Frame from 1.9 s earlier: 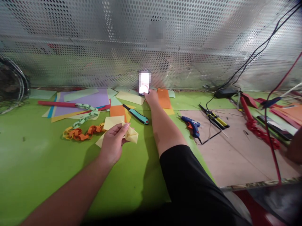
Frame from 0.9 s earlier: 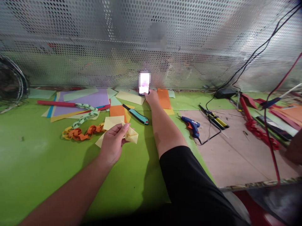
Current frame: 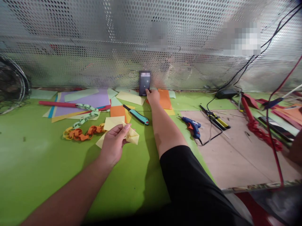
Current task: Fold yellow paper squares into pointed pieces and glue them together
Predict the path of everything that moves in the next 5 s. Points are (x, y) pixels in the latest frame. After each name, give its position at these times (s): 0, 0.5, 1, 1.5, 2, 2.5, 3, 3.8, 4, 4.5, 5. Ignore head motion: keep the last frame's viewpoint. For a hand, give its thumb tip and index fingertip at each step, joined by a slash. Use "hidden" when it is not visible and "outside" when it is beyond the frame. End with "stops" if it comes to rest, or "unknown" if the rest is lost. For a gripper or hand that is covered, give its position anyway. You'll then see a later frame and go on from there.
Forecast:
folded yellow paper piece: (132, 135) (129, 134) (129, 135) (128, 137) (133, 139) (138, 136) (137, 138) stops
left hand: (130, 125)/(130, 126) (128, 124)/(127, 125) (130, 126)/(128, 126) (131, 127)/(130, 125) (135, 132)/(134, 127) (140, 138)/(139, 135) (138, 136)/(136, 136) (137, 135)/(137, 133) (135, 133)/(136, 132) (132, 131)/(134, 129) (137, 136)/(137, 134)
right hand: (146, 89)/(147, 94) (157, 78)/(152, 85) (155, 189)/(129, 178) outside (140, 145)/(141, 146) (140, 142)/(143, 142) (143, 138)/(142, 136) (145, 141)/(141, 138) stops

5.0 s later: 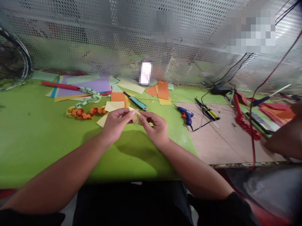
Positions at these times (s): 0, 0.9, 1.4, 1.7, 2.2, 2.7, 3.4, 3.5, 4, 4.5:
left hand: (135, 112)/(135, 112) (139, 116)/(138, 116) (137, 114)/(134, 119) (136, 113)/(134, 115) (136, 114)/(135, 115) (139, 116)/(138, 118) (139, 115)/(137, 116) stops

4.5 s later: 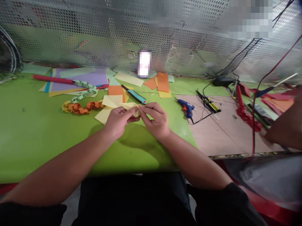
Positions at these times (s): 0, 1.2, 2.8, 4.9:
folded yellow paper piece: (134, 109) (136, 111) (130, 101) (130, 101)
left hand: (138, 108)/(136, 109) (140, 114)/(139, 114) (134, 103)/(133, 106) (134, 103)/(134, 107)
right hand: (142, 111)/(137, 108) (140, 110)/(140, 113) (144, 75)/(145, 72) (143, 76)/(146, 73)

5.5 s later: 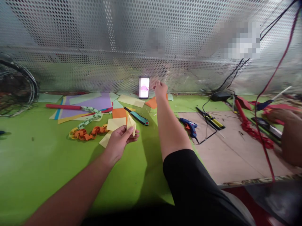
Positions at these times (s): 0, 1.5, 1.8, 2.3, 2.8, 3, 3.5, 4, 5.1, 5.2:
folded yellow paper piece: (131, 125) (134, 129) (135, 129) (136, 129) (136, 129) (136, 129) (136, 128) (136, 129) (134, 134) (134, 134)
left hand: (135, 128)/(135, 130) (139, 133)/(136, 134) (140, 133)/(138, 134) (139, 133)/(138, 134) (139, 133)/(137, 134) (139, 133)/(138, 134) (139, 134)/(138, 134) (138, 133)/(137, 134) (135, 129)/(135, 130) (136, 129)/(135, 129)
right hand: (158, 79)/(153, 85) (137, 138)/(139, 139) (137, 138)/(140, 140) (138, 138)/(141, 141) (138, 138)/(141, 141) (138, 138)/(140, 141) (138, 138)/(141, 141) (138, 138)/(142, 142) (138, 137)/(137, 134) (138, 136)/(137, 134)

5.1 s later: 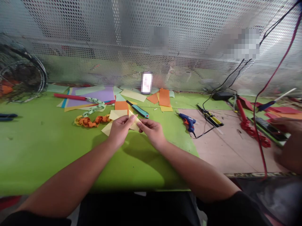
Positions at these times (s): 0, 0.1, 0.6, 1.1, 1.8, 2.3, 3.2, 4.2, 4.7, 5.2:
left hand: (135, 117)/(135, 119) (136, 117)/(136, 118) (132, 114)/(133, 116) (130, 114)/(131, 115) (140, 120)/(139, 121) (141, 121)/(140, 124) (135, 118)/(130, 127) (126, 112)/(132, 118) (126, 112)/(131, 117) (128, 112)/(131, 115)
right hand: (137, 124)/(137, 123) (137, 123)/(137, 123) (135, 124)/(135, 123) (137, 124)/(139, 126) (141, 122)/(142, 124) (142, 120)/(142, 121) (140, 125)/(138, 125) (137, 128)/(132, 120) stops

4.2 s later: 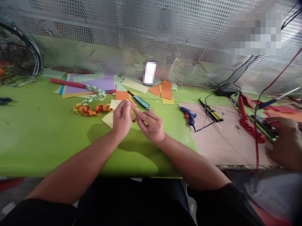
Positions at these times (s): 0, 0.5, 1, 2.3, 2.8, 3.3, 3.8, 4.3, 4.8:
folded yellow paper piece: (134, 112) (133, 112) (133, 112) (131, 111) (131, 112) (141, 111) (145, 117) (147, 120) (146, 121)
left hand: (129, 101)/(134, 107) (128, 101)/(133, 107) (130, 101)/(133, 104) (128, 101)/(130, 105) (131, 102)/(132, 106) (136, 106)/(135, 105) (141, 113)/(142, 116) (144, 119)/(145, 117) (144, 119)/(144, 119)
right hand: (139, 118)/(134, 110) (139, 118)/(134, 111) (139, 118)/(134, 111) (150, 74)/(155, 82) (155, 75)/(153, 84) (148, 115)/(145, 113) (152, 114)/(147, 116) (150, 118)/(146, 116) (151, 117)/(145, 117)

